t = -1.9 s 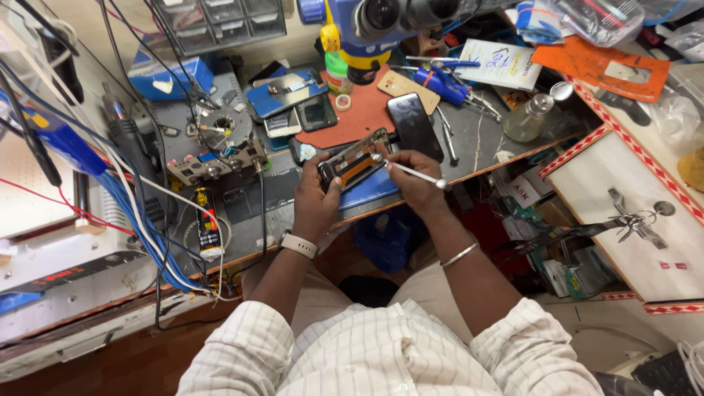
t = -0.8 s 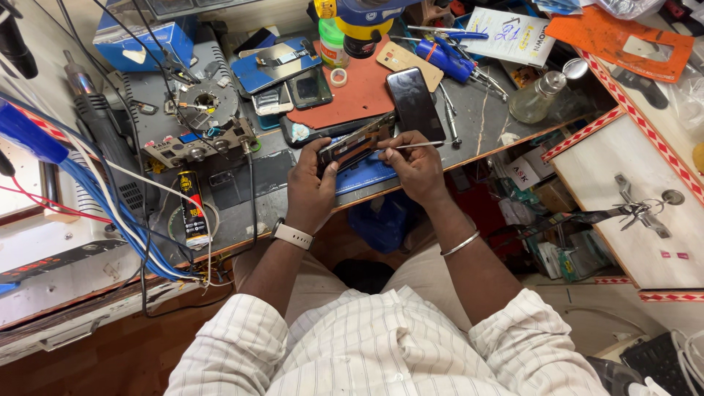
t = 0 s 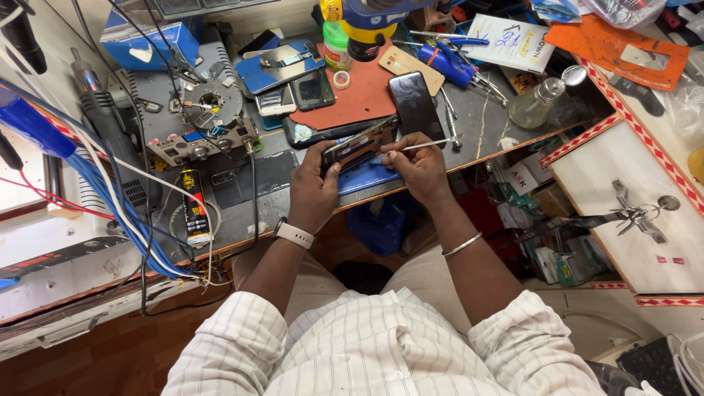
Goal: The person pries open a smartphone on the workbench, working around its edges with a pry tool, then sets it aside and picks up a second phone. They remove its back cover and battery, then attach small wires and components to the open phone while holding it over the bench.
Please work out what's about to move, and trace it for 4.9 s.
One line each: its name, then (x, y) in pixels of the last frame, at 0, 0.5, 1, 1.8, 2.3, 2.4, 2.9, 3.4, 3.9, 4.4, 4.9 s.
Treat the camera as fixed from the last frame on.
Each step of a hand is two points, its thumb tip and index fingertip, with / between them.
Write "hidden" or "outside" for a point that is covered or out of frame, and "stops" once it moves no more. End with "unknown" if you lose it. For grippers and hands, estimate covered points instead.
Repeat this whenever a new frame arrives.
opened smartphone with orange flex cable: (360, 146) (358, 126) (364, 85) (376, 62) (384, 62) (384, 61) (389, 60) (393, 58) (392, 46) (392, 36) (391, 33)
thin metal pry tool: (420, 145) (419, 133) (403, 111) (412, 97) (410, 100) (424, 93) (441, 94) (459, 79) (453, 72) (459, 58) (468, 52)
left hand: (337, 164)/(334, 143) (338, 146)/(331, 134) (345, 94)/(336, 73) (359, 71)/(350, 45) (366, 71)/(359, 43) (366, 72)/(358, 45) (372, 69)/(363, 44) (375, 65)/(366, 42) (375, 53)/(365, 31) (376, 44)/(366, 21) (388, 47)/(366, 21)
right hand: (391, 151)/(393, 145) (391, 133)/(395, 135) (380, 110)/(385, 109) (389, 92)/(393, 95) (393, 93)/(396, 95) (403, 86)/(405, 90) (418, 84)/(417, 81) (434, 64)/(435, 63) (431, 60)/(431, 59) (436, 47)/(435, 48) (444, 35)/(444, 36)

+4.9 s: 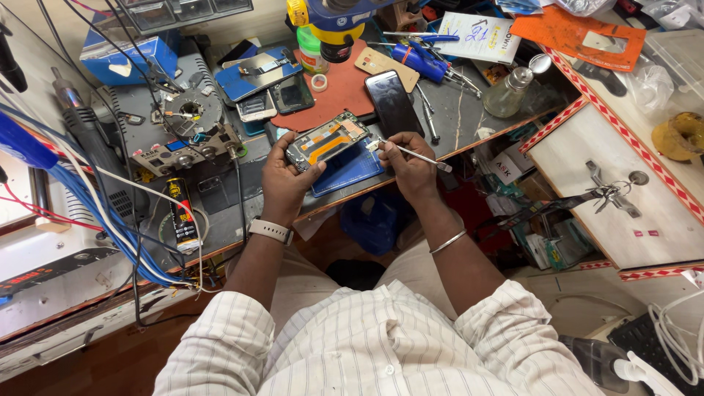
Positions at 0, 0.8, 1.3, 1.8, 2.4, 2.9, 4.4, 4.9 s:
thin metal pry tool: (415, 154) (410, 156) (413, 153) (409, 147) (383, 142) (376, 141) (384, 137) (382, 134)
left hand: (324, 159)/(301, 128) (326, 158)/(303, 127) (330, 161)/(303, 125) (324, 157)/(300, 122) (322, 156)/(288, 112) (325, 157)/(291, 115) (330, 159)/(297, 118) (329, 158)/(296, 119)
right hand: (387, 138)/(388, 136) (380, 141)/(381, 141) (386, 137)/(387, 135) (386, 133)/(384, 128) (366, 139)/(359, 131) (359, 136)/(353, 129) (366, 132)/(361, 125) (367, 127)/(362, 123)

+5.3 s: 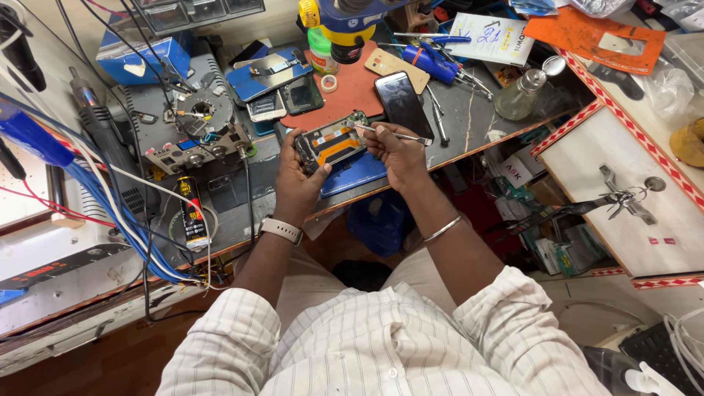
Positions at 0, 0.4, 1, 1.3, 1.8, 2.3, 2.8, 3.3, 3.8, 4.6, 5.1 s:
thin metal pry tool: (394, 134) (391, 133) (381, 151) (385, 148) (378, 145) (378, 146) (385, 146) (390, 151) (389, 154) (380, 156) (381, 155)
left hand: (330, 161)/(302, 123) (330, 164)/(303, 124) (326, 164)/(297, 125) (327, 166)/(300, 129) (326, 166)/(299, 128) (324, 167)/(298, 128) (329, 171)/(302, 133) (332, 177)/(307, 140) (334, 180)/(309, 144) (328, 178)/(304, 143) (327, 178)/(302, 142)
right hand: (375, 120)/(367, 119) (373, 121)/(366, 120) (364, 146)/(361, 140) (363, 140)/(359, 136) (358, 136)/(355, 132) (359, 136)/(352, 134) (364, 137)/(357, 134) (368, 142)/(362, 138) (365, 144)/(360, 138) (362, 149)/(362, 148) (365, 147)/(365, 146)

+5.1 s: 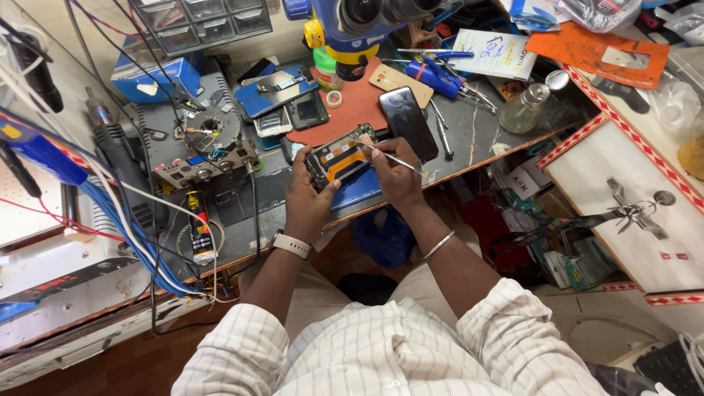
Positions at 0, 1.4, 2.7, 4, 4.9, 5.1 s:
opened smartphone with orange flex cable: (341, 156) (338, 162) (336, 165) (330, 168) (327, 172) (326, 173)
thin metal pry tool: (392, 158) (388, 163) (381, 169) (389, 160) (384, 162) (383, 163)
left hand: (338, 182)/(313, 146) (334, 186)/(309, 150) (332, 190)/(308, 156) (327, 193)/(301, 157) (323, 198)/(299, 162) (321, 200)/(298, 164)
right hand: (375, 150)/(376, 150) (371, 156)/(371, 155) (358, 157)/(360, 153) (366, 149)/(357, 152) (361, 152)/(353, 150) (357, 153)/(350, 154)

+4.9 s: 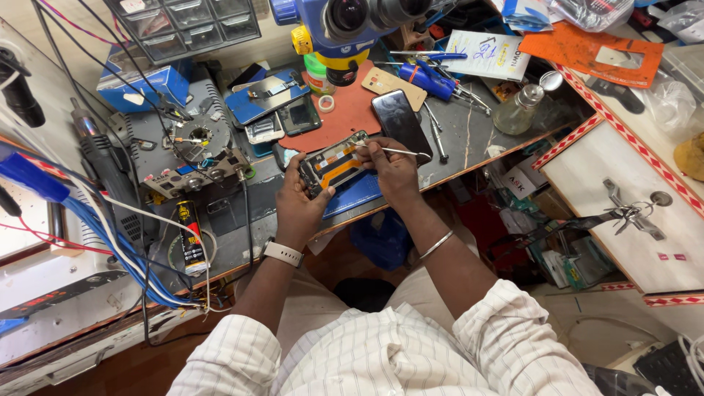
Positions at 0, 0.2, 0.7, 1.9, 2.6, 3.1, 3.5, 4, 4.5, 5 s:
opened smartphone with orange flex cable: (336, 163) (335, 164) (334, 166) (331, 173) (336, 176) (336, 177) stops
left hand: (332, 190)/(307, 154) (331, 191)/(306, 156) (331, 192)/(306, 157) (328, 199)/(304, 165) (333, 201)/(310, 167) (334, 200)/(310, 166) (336, 202)/(313, 169) stops
right hand: (370, 141)/(362, 140) (366, 142)/(359, 144) (366, 144)/(359, 144) (363, 145)/(355, 150) (366, 147)/(357, 155) (373, 147)/(362, 149) (368, 144)/(360, 148) (376, 145)/(367, 147) (366, 146)/(359, 151) (368, 146)/(360, 151)

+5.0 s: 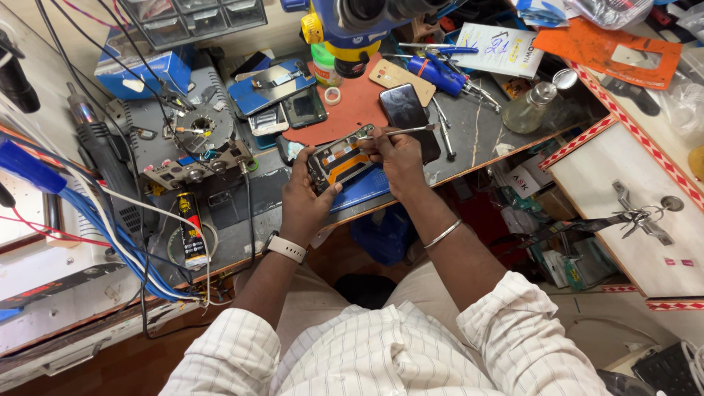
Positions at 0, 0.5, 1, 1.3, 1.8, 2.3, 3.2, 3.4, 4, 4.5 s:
thin metal pry tool: (396, 132) (403, 134) (408, 133) (394, 134) (403, 134) (405, 136) (392, 136) (396, 142) (394, 152) (395, 152)
right hand: (373, 124)/(365, 130) (378, 124)/(369, 127) (383, 122)/(374, 126) (370, 128)/(362, 134) (376, 126)/(367, 129) (380, 125)/(368, 127) (368, 129)/(358, 136) (371, 135)/(365, 130) (367, 148)/(363, 141) (364, 148)/(359, 142)

